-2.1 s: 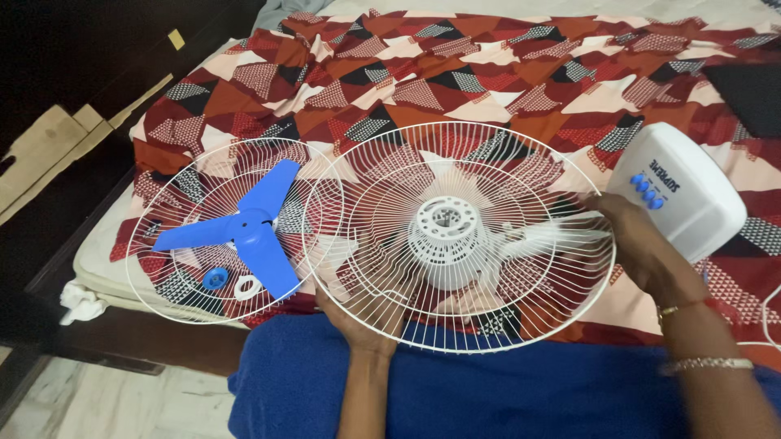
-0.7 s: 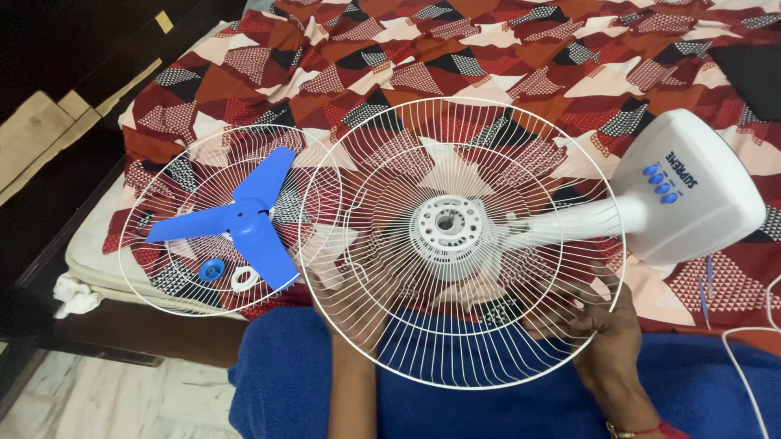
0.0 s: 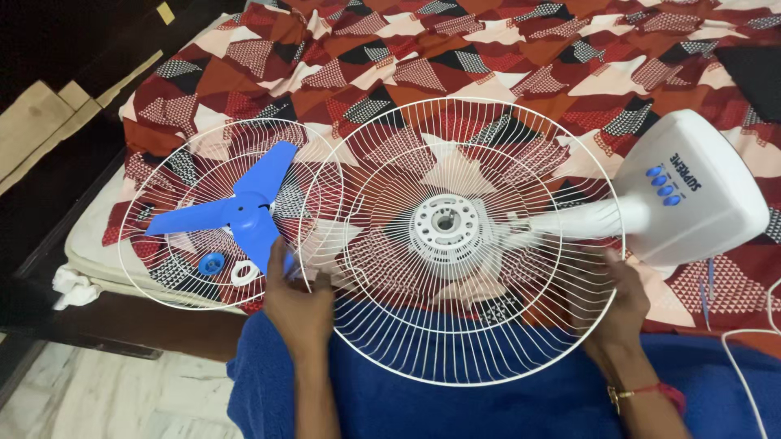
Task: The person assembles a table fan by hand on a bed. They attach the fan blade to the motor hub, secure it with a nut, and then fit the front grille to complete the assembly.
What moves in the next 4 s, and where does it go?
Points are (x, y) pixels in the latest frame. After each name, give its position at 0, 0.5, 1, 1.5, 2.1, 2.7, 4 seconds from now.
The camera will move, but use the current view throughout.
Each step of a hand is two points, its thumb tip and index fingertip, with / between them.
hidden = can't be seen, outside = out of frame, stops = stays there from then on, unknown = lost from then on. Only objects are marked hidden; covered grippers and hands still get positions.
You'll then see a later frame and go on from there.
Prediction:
left hand: (325, 275)/(280, 242) (454, 264)/(419, 201) (458, 265)/(426, 218) (451, 273)/(439, 221) (454, 250)/(447, 222) (474, 240)/(454, 221) (400, 241)/(383, 213)
right hand: (616, 255)/(586, 249) (615, 246)/(585, 240) (592, 223)/(600, 196) (588, 231)/(593, 199) (449, 244)/(445, 213) (476, 239)/(470, 218) (436, 241)/(435, 227)

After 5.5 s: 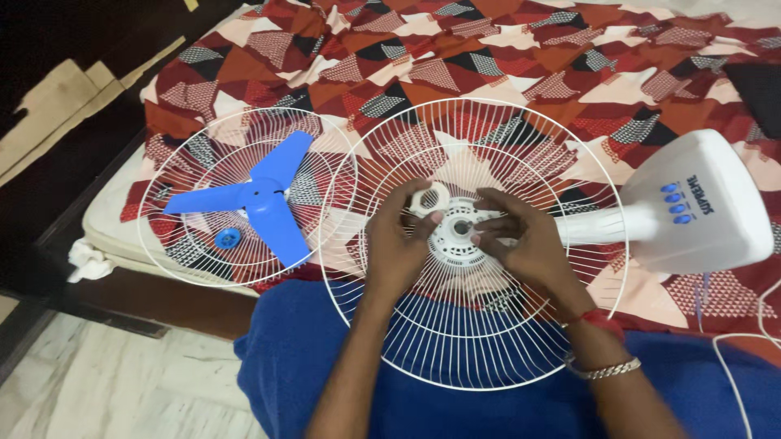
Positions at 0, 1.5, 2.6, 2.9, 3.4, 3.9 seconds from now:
white plastic lock nut: (428, 200) (480, 222) (473, 216) stops
left hand: (444, 215)/(430, 183) (326, 223)/(321, 200) (364, 236)/(384, 232) (332, 225)/(307, 201) (474, 235)/(454, 207) (474, 236)/(453, 213)
right hand: (474, 241)/(479, 192) (470, 243)/(483, 195) (476, 240)/(466, 204) stops

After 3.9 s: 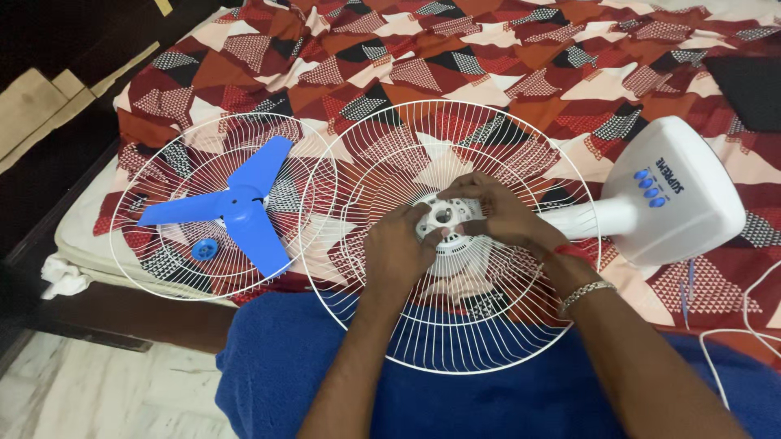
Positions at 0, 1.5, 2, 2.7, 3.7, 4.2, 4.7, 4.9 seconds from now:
left hand: (447, 233)/(426, 211) (445, 227)/(423, 183) (435, 220)/(426, 186) (446, 232)/(419, 186) (447, 242)/(409, 178) (444, 227)/(409, 174) (447, 243)/(406, 179) (447, 241)/(409, 178)
right hand: (458, 239)/(439, 200) (471, 230)/(447, 200) (473, 231)/(446, 200) (471, 231)/(448, 198) (471, 238)/(443, 203) stops

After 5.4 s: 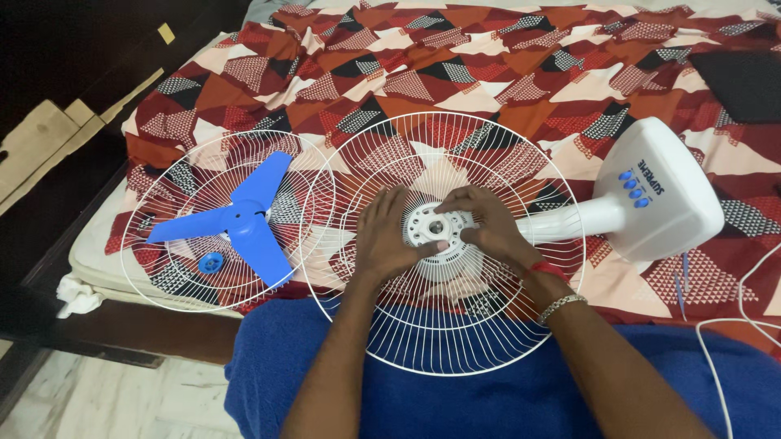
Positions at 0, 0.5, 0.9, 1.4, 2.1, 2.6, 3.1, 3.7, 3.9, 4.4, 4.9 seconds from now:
left hand: (446, 254)/(401, 190) (450, 254)/(402, 190) (422, 242)/(398, 184) (437, 242)/(401, 187) (439, 247)/(400, 185) (426, 235)/(402, 194) (421, 229)/(401, 196) (416, 224)/(405, 194) (418, 224)/(406, 192) (447, 256)/(422, 215) (443, 249)/(426, 216)
right hand: (461, 242)/(436, 217) (465, 237)/(445, 218) (461, 234)/(453, 220) (464, 236)/(438, 213) (456, 247)/(429, 206) (450, 246)/(434, 216) (451, 243)/(446, 215) (445, 251)/(448, 217) (440, 251)/(455, 219) (446, 248)/(445, 216) (442, 244)/(451, 210)

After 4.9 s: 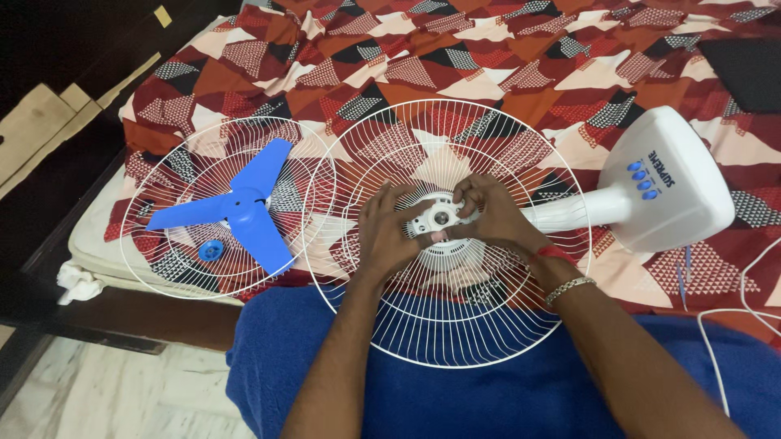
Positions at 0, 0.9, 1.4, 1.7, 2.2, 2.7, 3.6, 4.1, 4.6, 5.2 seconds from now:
left hand: (447, 243)/(430, 209) (431, 235)/(412, 206) (421, 218)/(412, 199) (424, 214)/(410, 205) (450, 246)/(424, 210) (446, 244)/(427, 208) (427, 238)/(421, 205) (419, 219)/(418, 207) (422, 213)/(411, 212) (449, 247)/(419, 218)
right hand: (446, 238)/(455, 204) (453, 239)/(430, 205) (443, 248)/(456, 213) (435, 247)/(468, 220) (459, 233)/(462, 225) (462, 232)/(457, 216) (451, 239)/(430, 209) (446, 245)/(448, 213) (435, 251)/(461, 226) (459, 231)/(457, 219)

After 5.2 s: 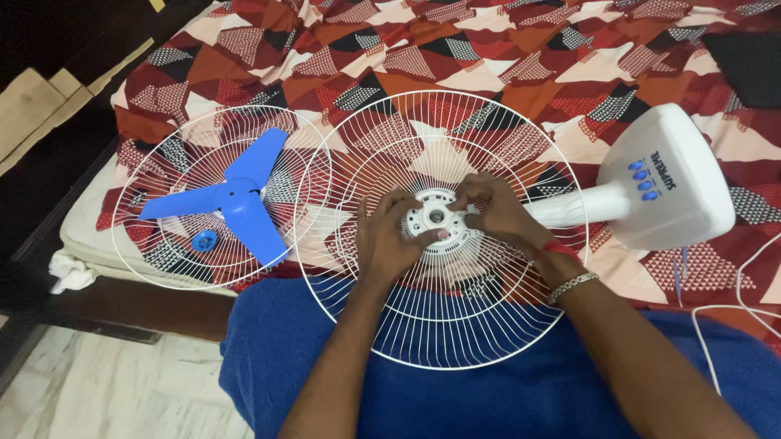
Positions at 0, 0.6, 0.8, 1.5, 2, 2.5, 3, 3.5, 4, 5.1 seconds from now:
left hand: (449, 238)/(419, 208) (429, 227)/(426, 198) (425, 226)/(428, 201) (429, 223)/(412, 207) (412, 218)/(414, 203) (416, 210)/(409, 206) (444, 243)/(415, 218) (439, 244)/(419, 219) stops
right hand: (459, 222)/(458, 210) (464, 222)/(464, 219) (463, 223)/(460, 216) (452, 229)/(429, 197) (445, 244)/(443, 205) (445, 242)/(451, 210) (447, 243)/(452, 213) (440, 235)/(462, 220) (439, 231)/(462, 220) (434, 224)/(461, 225)

